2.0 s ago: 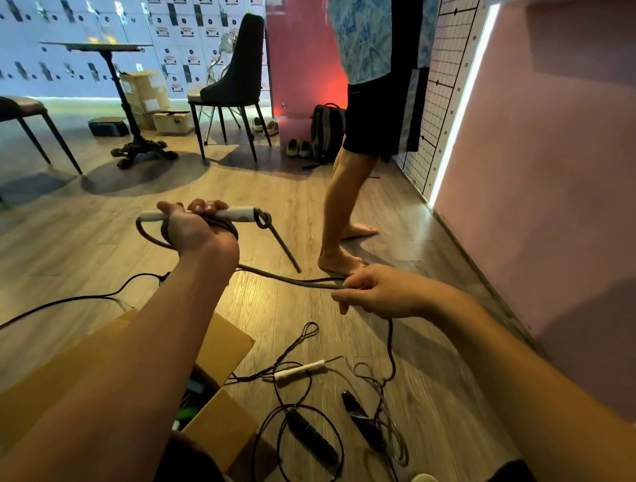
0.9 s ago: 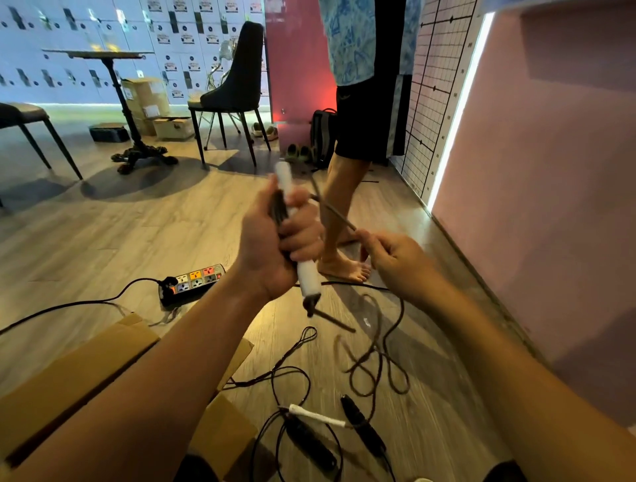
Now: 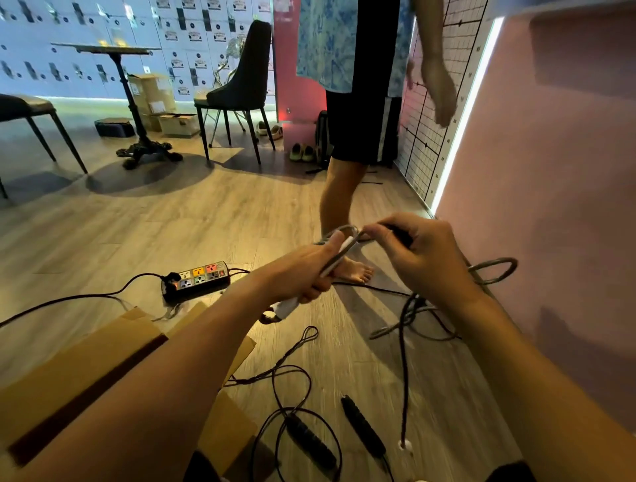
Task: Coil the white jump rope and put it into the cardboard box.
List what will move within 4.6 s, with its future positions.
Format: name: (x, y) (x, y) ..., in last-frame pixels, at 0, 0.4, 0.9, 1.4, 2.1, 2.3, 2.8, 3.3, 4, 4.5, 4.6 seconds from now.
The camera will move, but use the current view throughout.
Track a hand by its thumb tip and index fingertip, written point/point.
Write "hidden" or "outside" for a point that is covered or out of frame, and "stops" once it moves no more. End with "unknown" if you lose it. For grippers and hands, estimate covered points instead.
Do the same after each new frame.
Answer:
white-handled jump rope: (336, 256) (352, 248) (302, 227) (244, 219) (288, 224) (347, 250) (313, 238) (287, 230) (298, 242) (338, 265) (345, 274)
left hand: (341, 235)/(336, 275) (364, 215)/(352, 261) (244, 184)/(270, 194) (180, 184)/(205, 191) (320, 220)/(314, 243) (358, 227)/(346, 276) (304, 176)/(316, 218) (237, 178)/(265, 188) (332, 240)/(327, 260) (365, 284)/(336, 293) (369, 284)/(339, 298)
right hand: (368, 229)/(362, 229) (389, 220)/(392, 252) (334, 281)/(340, 277) (362, 257)/(357, 271) (365, 237)/(357, 243) (382, 220)/(374, 220) (357, 245)/(361, 249) (376, 262)/(381, 259) (357, 266)/(359, 267) (370, 244)/(376, 234) (371, 240)/(372, 226)

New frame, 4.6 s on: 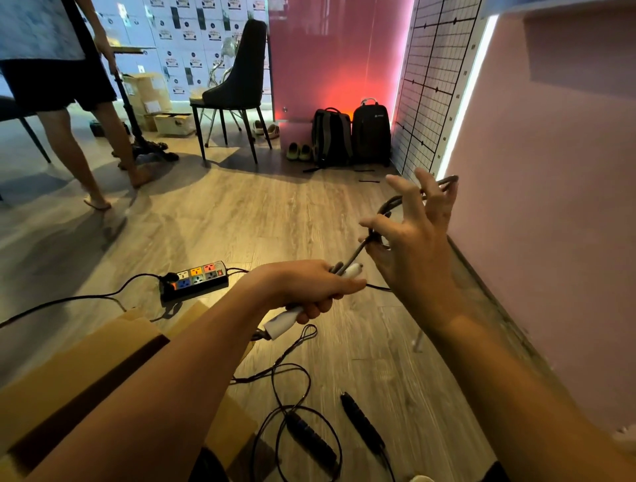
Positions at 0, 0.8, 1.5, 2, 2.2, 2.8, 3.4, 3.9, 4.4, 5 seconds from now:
white-handled jump rope: (343, 271) (284, 237) (283, 257) (310, 262) (311, 261) (294, 225) (258, 211) (344, 255) (322, 230) (330, 259)
left hand: (367, 281)/(337, 295) (302, 222)/(289, 254) (302, 209)/(307, 244) (330, 208)/(325, 247) (339, 214)/(322, 251) (243, 181)/(276, 182) (294, 212)/(286, 221) (358, 253)/(336, 292) (341, 216)/(326, 256) (341, 206)/(340, 257)
right hand: (369, 238)/(370, 224) (406, 214)/(403, 214) (424, 261)/(415, 269) (344, 241)/(335, 229) (362, 223)/(357, 227) (339, 254)/(348, 276) (388, 215)/(403, 251) (417, 216)/(406, 231) (361, 247)/(363, 232) (384, 234)/(376, 247)

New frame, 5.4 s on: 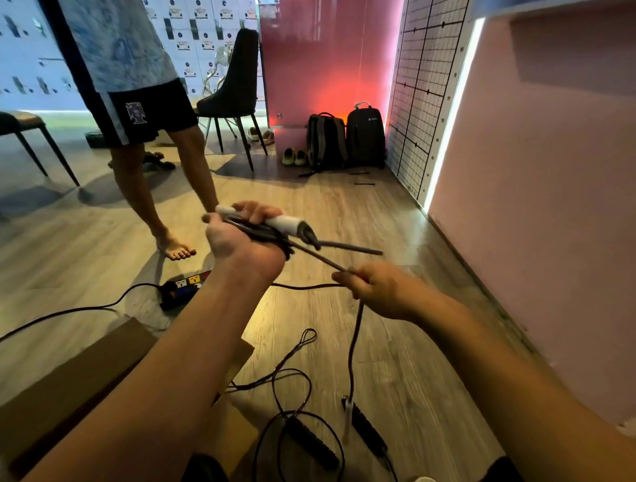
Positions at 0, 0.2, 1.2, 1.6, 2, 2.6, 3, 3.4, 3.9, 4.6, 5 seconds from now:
white-handled jump rope: (270, 231) (247, 220) (302, 274) (292, 244) (338, 284) (277, 237) (252, 235) (253, 239) (310, 282) (292, 250) (236, 241)
left hand: (218, 205)/(243, 204) (183, 189)/(223, 196) (327, 237)/(316, 273) (312, 237)/(302, 260) (360, 299)/(329, 308) (263, 198)/(275, 211) (221, 188)/(234, 209) (291, 219)/(278, 245) (325, 228)/(336, 291) (290, 202)/(294, 222) (205, 207)/(207, 218)
right hand: (333, 273)/(339, 290) (323, 291)/(321, 300) (349, 261)/(338, 254) (357, 224)/(351, 249) (415, 197)/(411, 223) (342, 254)/(345, 291) (325, 266)/(328, 297) (310, 300)/(311, 302) (361, 249)/(367, 247) (333, 244)/(328, 266) (324, 301)/(311, 296)

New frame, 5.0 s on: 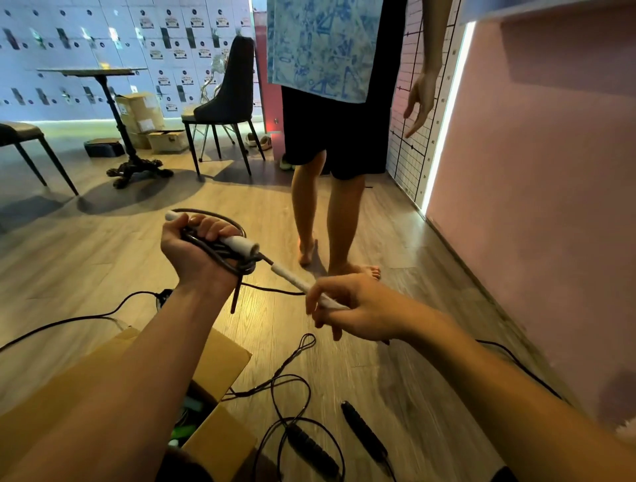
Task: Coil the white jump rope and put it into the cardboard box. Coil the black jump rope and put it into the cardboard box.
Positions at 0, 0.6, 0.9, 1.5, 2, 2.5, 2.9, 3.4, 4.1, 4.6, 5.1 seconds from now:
white-handled jump rope: (227, 248) (247, 258) (279, 275) (276, 274) (169, 319) (103, 408) (127, 444) (137, 458) (129, 461) stops
black jump rope: (312, 427) (312, 427) (312, 427) (312, 427) (312, 427) (312, 427) (312, 427) (312, 427) (312, 427) (312, 427) (329, 477)
left hand: (196, 215)/(198, 227) (234, 213)/(236, 225) (290, 233)/(286, 250) (278, 242)/(278, 260) (179, 283)/(190, 301) (113, 388)/(120, 379) (131, 444)/(130, 420) (144, 453)/(131, 435) (155, 415)/(157, 410) (290, 388)/(292, 382) (327, 443)/(332, 425)
right hand: (315, 307)/(303, 302) (290, 273)/(278, 265) (315, 232)/(301, 244) (291, 234)/(280, 234) (178, 277)/(183, 271) (118, 390)/(125, 379) (136, 430)/(143, 421) (147, 437)/(163, 430) (219, 396)/(212, 397) (326, 402)/(320, 401) (363, 455)/(370, 437)

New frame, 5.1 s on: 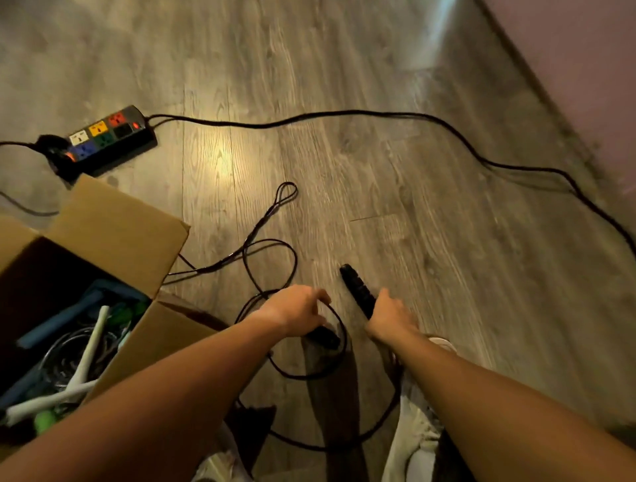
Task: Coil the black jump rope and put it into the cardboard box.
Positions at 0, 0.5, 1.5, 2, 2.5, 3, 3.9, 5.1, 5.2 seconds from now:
black jump rope: (328, 333) (316, 185) outside hidden outside outside outside outside outside
left hand: (324, 320)/(328, 296) (333, 212)/(321, 188) unknown
right hand: (370, 323)/(377, 301) (327, 202)/(301, 155) unknown

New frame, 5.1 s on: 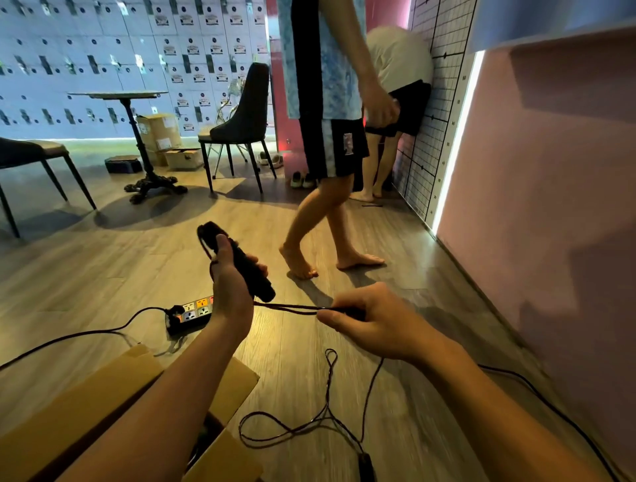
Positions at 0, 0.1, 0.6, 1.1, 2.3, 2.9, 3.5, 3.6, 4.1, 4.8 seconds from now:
black jump rope: (238, 263) (254, 269) (334, 318) (283, 250) (319, 288) (237, 258) (327, 318) (317, 296) (235, 255) (323, 326)
left hand: (225, 236)/(247, 249) (257, 243)/(274, 264) (346, 273)/(355, 329) (247, 226)/(285, 229) (290, 230)/(340, 280) (224, 237)/(257, 248) (321, 256)/(344, 325) (290, 234)/(338, 295) (173, 241)/(231, 238) (333, 279)/(339, 336)
right hand: (321, 313)/(324, 324) (325, 303)/(327, 315) (367, 266)/(377, 276) (335, 299)/(347, 328) (359, 270)/(366, 303) (347, 303)/(365, 324) (364, 267)/(384, 287) (363, 265)/(383, 295) (330, 311)/(353, 337) (349, 280)/(355, 286)

